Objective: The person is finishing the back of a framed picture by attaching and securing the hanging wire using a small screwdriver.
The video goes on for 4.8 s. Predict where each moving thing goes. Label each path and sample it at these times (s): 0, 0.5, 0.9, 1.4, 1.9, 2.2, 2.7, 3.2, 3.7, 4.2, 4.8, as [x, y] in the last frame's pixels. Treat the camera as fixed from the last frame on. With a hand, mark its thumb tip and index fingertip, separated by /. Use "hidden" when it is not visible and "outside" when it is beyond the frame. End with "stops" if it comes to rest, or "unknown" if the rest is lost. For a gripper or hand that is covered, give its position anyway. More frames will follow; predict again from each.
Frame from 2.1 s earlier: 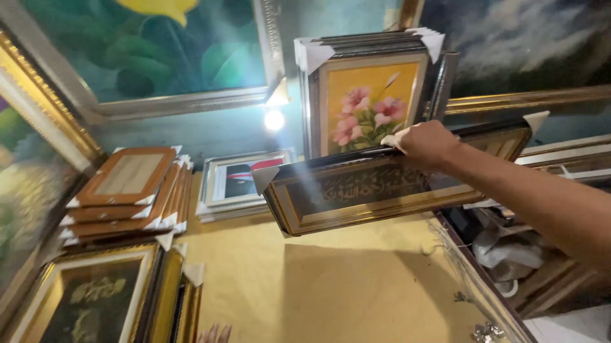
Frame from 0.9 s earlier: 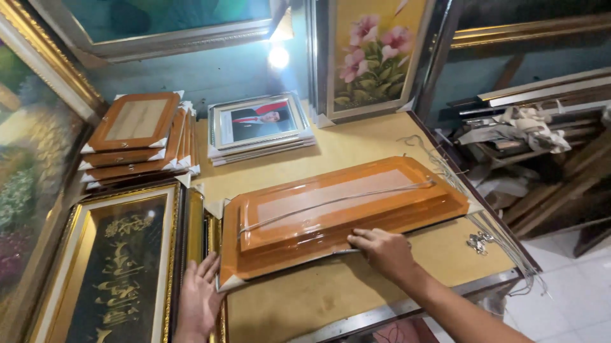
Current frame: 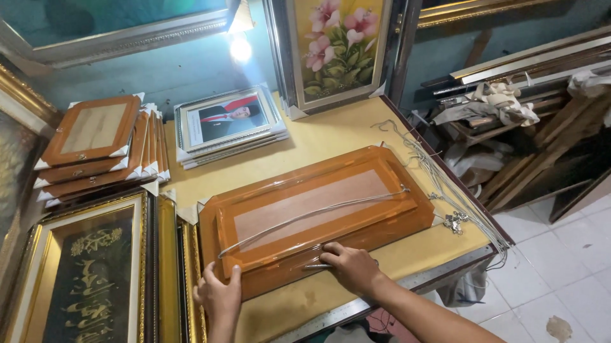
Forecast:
small screwdriver with red collar: [324, 264] [376, 225] [434, 194] [447, 188] [464, 156] [455, 165] [444, 166] [444, 165] [442, 165] [440, 166] [435, 166]
left hand: [237, 266]/[214, 264] [299, 239]/[289, 220] [372, 218]/[377, 203] [378, 217]/[379, 204] [418, 201]/[414, 186] [411, 200]/[410, 194] stops
right hand: [326, 265]/[323, 259] [374, 223]/[369, 221] [431, 201]/[431, 190] [437, 191]/[437, 187] [468, 163]/[460, 153] [462, 168]/[459, 161] [446, 166]/[446, 161] [443, 167]/[444, 162] [439, 165]/[442, 160] [435, 166]/[442, 162] [443, 166]/[443, 165]

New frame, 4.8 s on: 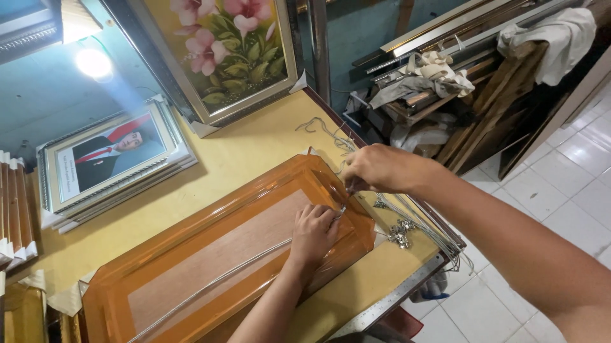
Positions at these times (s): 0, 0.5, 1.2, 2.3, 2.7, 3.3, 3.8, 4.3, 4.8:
right hand: [360, 188]/[360, 186] [344, 176]/[356, 170] [346, 190]/[335, 147] [346, 163]/[353, 162] [373, 173]/[355, 189] [365, 182]/[342, 168] [350, 156]/[355, 148] [374, 171]/[334, 175] [357, 176]/[351, 148]

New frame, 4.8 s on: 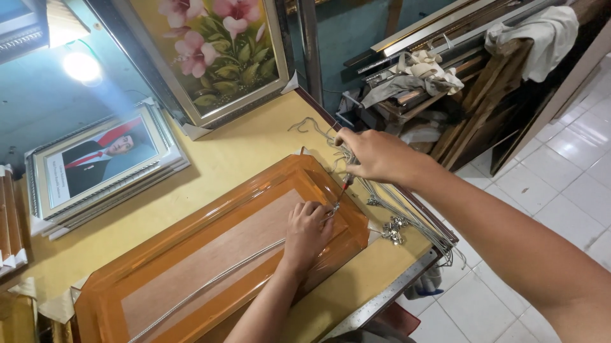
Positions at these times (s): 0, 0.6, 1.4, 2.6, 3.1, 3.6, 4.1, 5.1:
right hand: [349, 173]/[343, 146] [339, 157]/[350, 156] [345, 158]/[352, 159] [356, 175]/[343, 188] [335, 166]/[340, 156] [341, 195]/[324, 150] [360, 171]/[351, 181] [311, 169]/[345, 167]

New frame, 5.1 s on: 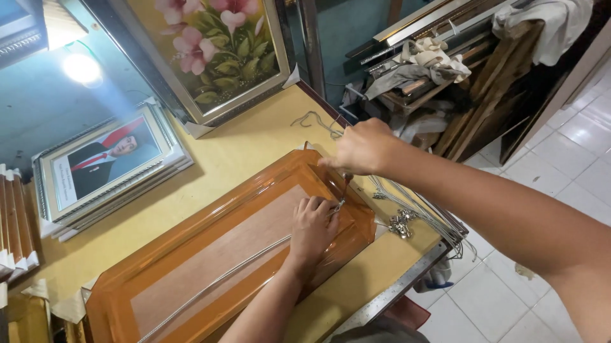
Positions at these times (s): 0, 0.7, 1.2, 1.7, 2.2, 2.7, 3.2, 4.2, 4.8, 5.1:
small screwdriver with red collar: [347, 178] [351, 178] [376, 164] [334, 184] [357, 162] [342, 174] [343, 175] [383, 155] [247, 239] outside
silver hanging wire: [243, 264] [243, 264] [245, 261] [253, 253] [264, 253] [262, 252] [262, 252] [259, 252] outside outside
left hand: [336, 216]/[334, 208] [337, 216]/[334, 208] [336, 214]/[335, 207] [336, 212]/[335, 205] [336, 209]/[335, 207] [342, 211]/[333, 194] [334, 207]/[328, 197] [327, 205]/[325, 198] [208, 318]/[191, 300] outside
right hand: [317, 164]/[352, 161] [351, 168]/[360, 156] [392, 175]/[393, 166] [341, 193]/[346, 196] [355, 192]/[360, 185] [343, 202]/[341, 195] [340, 202]/[342, 194] [378, 172]/[387, 172] [269, 255]/[260, 229] outside/[116, 329]

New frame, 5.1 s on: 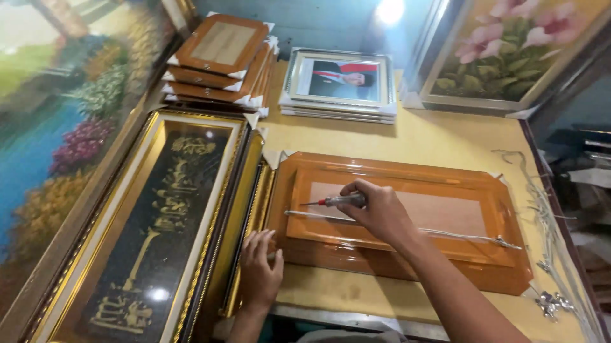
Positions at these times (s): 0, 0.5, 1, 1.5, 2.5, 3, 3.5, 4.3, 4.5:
small screwdriver with red collar: [330, 201] [286, 184] [281, 188] [281, 189] [279, 191] [279, 191] [279, 191] [277, 200] [270, 208]
left hand: [280, 249]/[275, 231] [293, 231]/[286, 211] [295, 237]/[282, 220] stops
right hand: [341, 208]/[346, 198] [281, 188]/[289, 181] [275, 191]/[283, 184] [277, 193]/[286, 185] [276, 194]/[283, 188] [275, 196]/[284, 188] [274, 197]/[284, 189] [271, 207]/[283, 203] [277, 213]/[271, 221]

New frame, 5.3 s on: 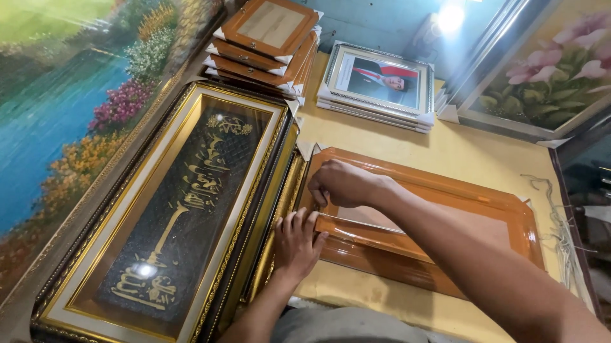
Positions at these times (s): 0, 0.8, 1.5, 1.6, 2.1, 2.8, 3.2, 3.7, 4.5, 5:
small screwdriver with red collar: [321, 197] [322, 192] [324, 190] [325, 190] [320, 194] [324, 193] [328, 188] [330, 182] [352, 172] [381, 207]
silver hanging wire: [391, 230] [391, 230] [391, 230] [391, 230] [391, 230] [391, 230] [391, 230] [391, 230] [391, 230] [463, 235]
left hand: [327, 233]/[315, 212] [327, 233]/[313, 210] [327, 233]/[314, 210] [327, 233]/[314, 209] [327, 233]/[314, 210] [327, 233]/[314, 210] [328, 233]/[315, 210] [326, 231]/[314, 210] [316, 220]/[312, 208] [315, 207]/[313, 206]
right hand: [328, 196]/[322, 205] [332, 187]/[323, 197] [332, 190]/[327, 181] [338, 186]/[328, 195] [322, 190]/[315, 170] [327, 183]/[328, 172] [346, 180]/[319, 175] [340, 173]/[324, 163] [370, 165]/[371, 164] [401, 208]/[396, 213]

